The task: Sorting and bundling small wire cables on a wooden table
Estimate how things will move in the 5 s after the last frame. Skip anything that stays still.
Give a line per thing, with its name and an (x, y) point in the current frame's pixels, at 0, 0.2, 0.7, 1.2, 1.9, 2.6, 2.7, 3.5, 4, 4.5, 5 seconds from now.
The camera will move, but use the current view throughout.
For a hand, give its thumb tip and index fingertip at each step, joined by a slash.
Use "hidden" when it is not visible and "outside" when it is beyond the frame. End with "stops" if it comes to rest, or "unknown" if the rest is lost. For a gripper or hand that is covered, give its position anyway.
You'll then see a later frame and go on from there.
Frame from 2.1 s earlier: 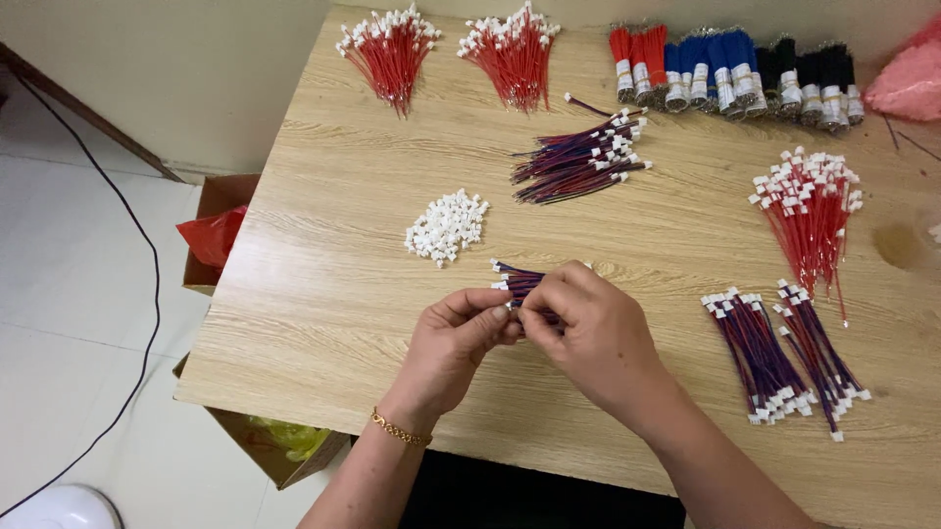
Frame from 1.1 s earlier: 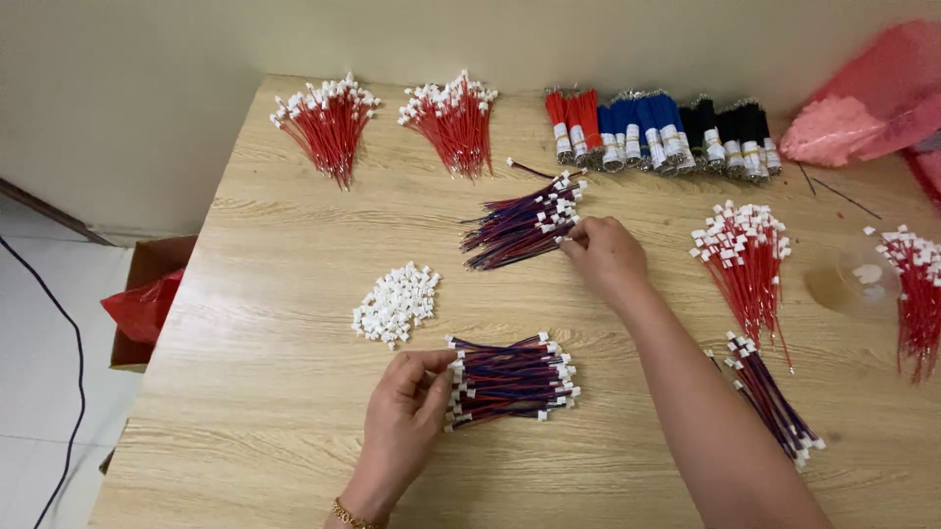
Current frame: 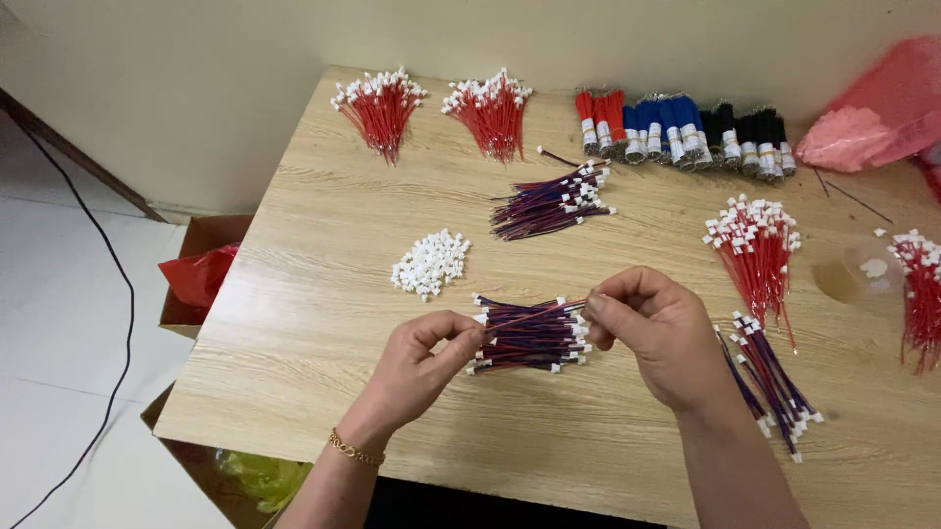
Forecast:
single red and blue cable: (535, 313) (531, 315) (501, 334) (502, 330) (488, 359) (498, 336) (500, 337) (514, 339) (514, 340) (513, 343) (506, 338)
left hand: (478, 332)/(488, 335) (481, 336)/(489, 338) (494, 337)/(499, 328) (490, 334)/(495, 331) (475, 357)/(477, 361) (433, 298)/(424, 297) (442, 304)/(440, 301) (481, 328)/(495, 322) stops
right hand: (588, 303)/(594, 294) (582, 302)/(601, 269) (509, 339)/(505, 340) (515, 335)/(511, 338) (494, 358)/(494, 366) (495, 341)/(494, 343) (497, 344)/(498, 346) (514, 345)/(520, 349) (515, 347)/(520, 348) (516, 347)/(517, 353) (511, 344)/(510, 350)

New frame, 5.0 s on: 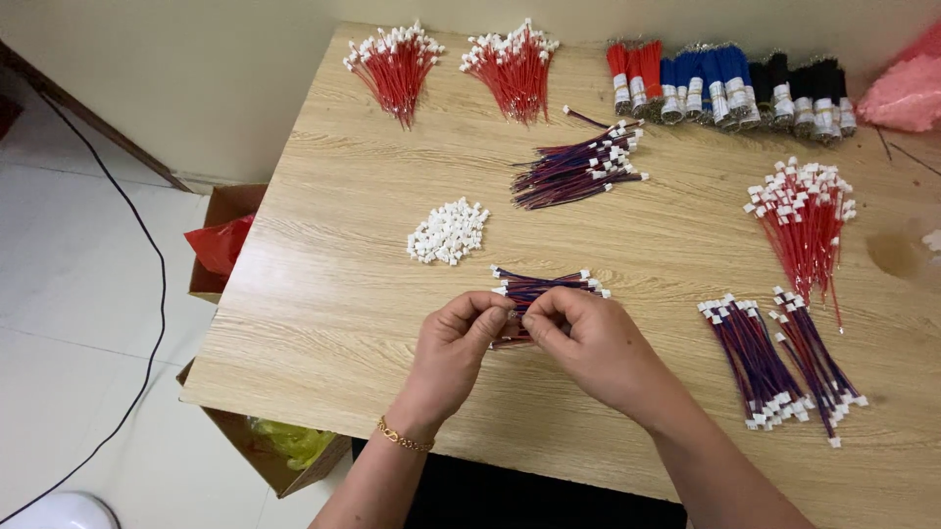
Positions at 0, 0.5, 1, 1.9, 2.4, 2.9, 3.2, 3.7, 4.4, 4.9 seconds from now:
single red and blue cable: (525, 313) (525, 310) (524, 306) (518, 312) (527, 307) (526, 307) (525, 307) (526, 304) (525, 301) (524, 290)
left hand: (501, 309)/(512, 304) (505, 308)/(516, 306) (507, 301)/(519, 297) (492, 292)/(503, 289) (498, 293)/(509, 289) (496, 295)/(507, 291) (498, 296)/(509, 292) (503, 299)/(510, 294) stops
right hand: (530, 320)/(529, 327) (527, 318)/(527, 322) (528, 307)/(531, 318) (514, 322)/(510, 314) (529, 307)/(536, 311) (530, 304)/(538, 314) (533, 302)/(537, 314) (528, 309)/(525, 293) (527, 305)/(526, 309) (526, 293)/(525, 294)

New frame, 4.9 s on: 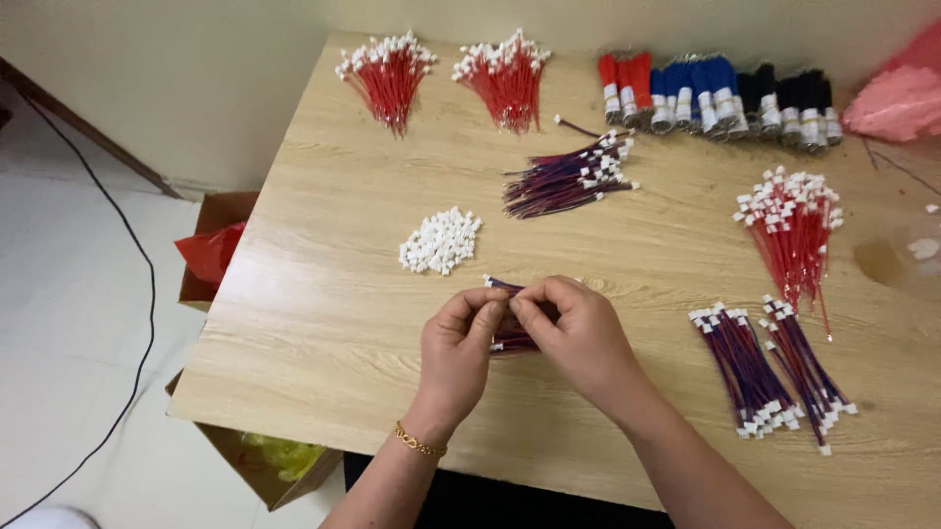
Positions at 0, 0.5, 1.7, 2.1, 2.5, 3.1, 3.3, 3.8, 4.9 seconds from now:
bundle of purple cables with connectors on both ends: (519, 317) (519, 317) (519, 317) (565, 338) (690, 346) (718, 336) (712, 344) (715, 355) (715, 355)
single red and blue cable: (515, 298) (534, 290) hidden hidden hidden hidden hidden hidden hidden
single red and blue cable: hidden hidden (515, 278) (430, 339) (502, 366) (515, 365) (515, 373) (585, 384) (531, 312)
left hand: (497, 301)/(507, 297) (481, 298)/(486, 287) (514, 277)/(523, 263) (426, 343)/(434, 330) (496, 373)/(505, 359) (510, 370)/(518, 365) (510, 378)/(517, 373) (581, 387)/(588, 395) (522, 314)/(522, 319)
right hand: (516, 302)/(515, 303) (602, 196)/(605, 198) (538, 317)/(550, 252) (519, 350)/(532, 303) (648, 334)/(691, 306) (683, 325)/(730, 306) (672, 332)/(735, 311) (591, 391)/(587, 384) (548, 313)/(541, 311)

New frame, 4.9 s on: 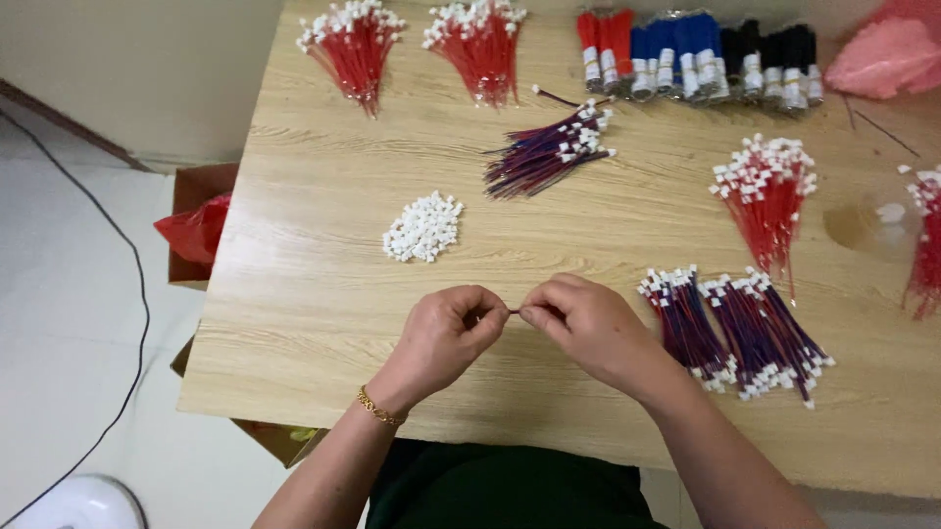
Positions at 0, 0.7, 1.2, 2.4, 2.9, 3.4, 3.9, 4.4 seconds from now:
single red and blue cable: (513, 312) (517, 299) (513, 294) (526, 292) (504, 290) (513, 297) (509, 301) (509, 307)
small white connector housing: hidden hidden hidden hidden (442, 283) (481, 291) (483, 299) (492, 305)
left hand: (504, 315)/(505, 318) (504, 301)/(507, 303) (497, 293)/(502, 298) (431, 263)/(425, 262) (435, 272)/(437, 269) (475, 289)/(484, 280) (474, 295)/(486, 288) (481, 303)/(496, 296)
right hand: (529, 312)/(523, 310) (533, 303)/(530, 305) (526, 295)/(522, 286) (527, 296)/(526, 298) (505, 293)/(503, 296) (512, 300)/(515, 303) (509, 302)/(516, 307) (511, 308)/(516, 312)

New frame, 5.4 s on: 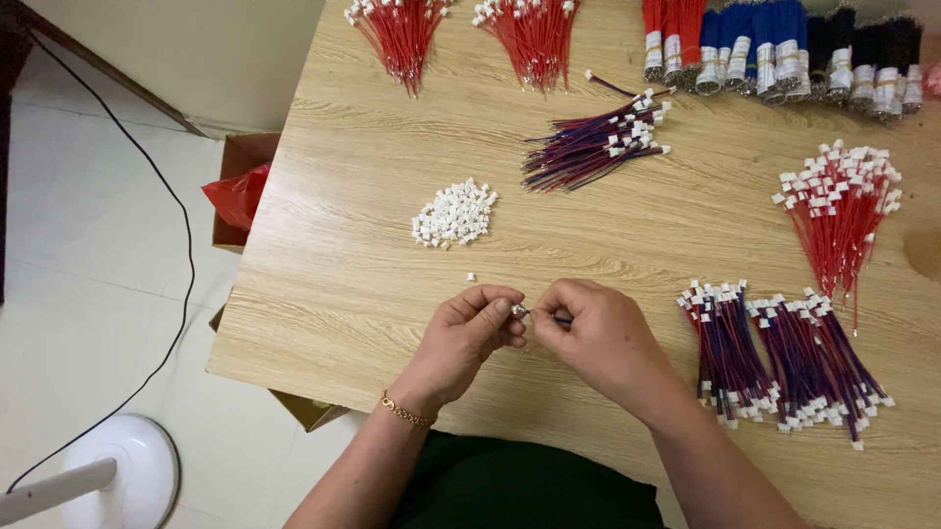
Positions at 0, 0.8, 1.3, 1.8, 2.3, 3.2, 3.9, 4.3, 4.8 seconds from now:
bundle of purple cables with one bare end: (594, 144) (594, 144) (594, 144) (594, 144) (594, 144) (594, 144) (598, 139) (580, 160) (564, 191)
single red and blue cable: (535, 313) (535, 315) (527, 310) (526, 305) (530, 303) (533, 305) (560, 315) (558, 315) (549, 318)
right hand: (538, 319)/(542, 321) (533, 321)/(538, 328) (527, 315)/(530, 318) (521, 318)/(526, 318) (531, 312)/(538, 324) (527, 309)/(536, 318) (661, 143)/(615, 83) (605, 180)/(605, 131) (654, 214)/(648, 190)

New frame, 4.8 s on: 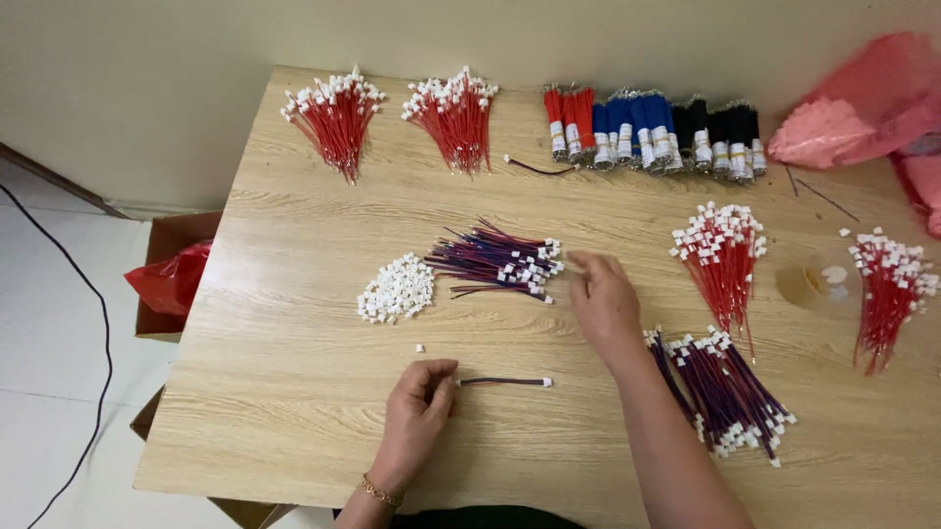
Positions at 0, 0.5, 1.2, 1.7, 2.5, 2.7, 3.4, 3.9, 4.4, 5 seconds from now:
single red and blue cable: hidden hidden (493, 289) (496, 332) (459, 366) (460, 368) (461, 361) (450, 415) (472, 369) (468, 381)
small white connector housing: (419, 348) (419, 348) (419, 348) (419, 348) (419, 348) (419, 348) (419, 348) (419, 348) (433, 358) (453, 372)
left hand: (448, 381)/(453, 368) (455, 383)/(460, 371) (452, 365)/(450, 339) (498, 338)/(501, 322) (453, 369)/(457, 368) (454, 371)/(458, 367) (451, 367)/(453, 368) (443, 420)/(443, 412) (422, 351)/(422, 350) (444, 375)/(451, 361)
right hand: (575, 278)/(567, 258) (523, 258)/(514, 245) (526, 266)/(528, 260) (508, 338)/(503, 331) (467, 363)/(462, 354) (464, 370)/(469, 372) (476, 361)/(471, 365) (458, 413)/(458, 411) (473, 371)/(474, 373) (470, 383)/(476, 385)

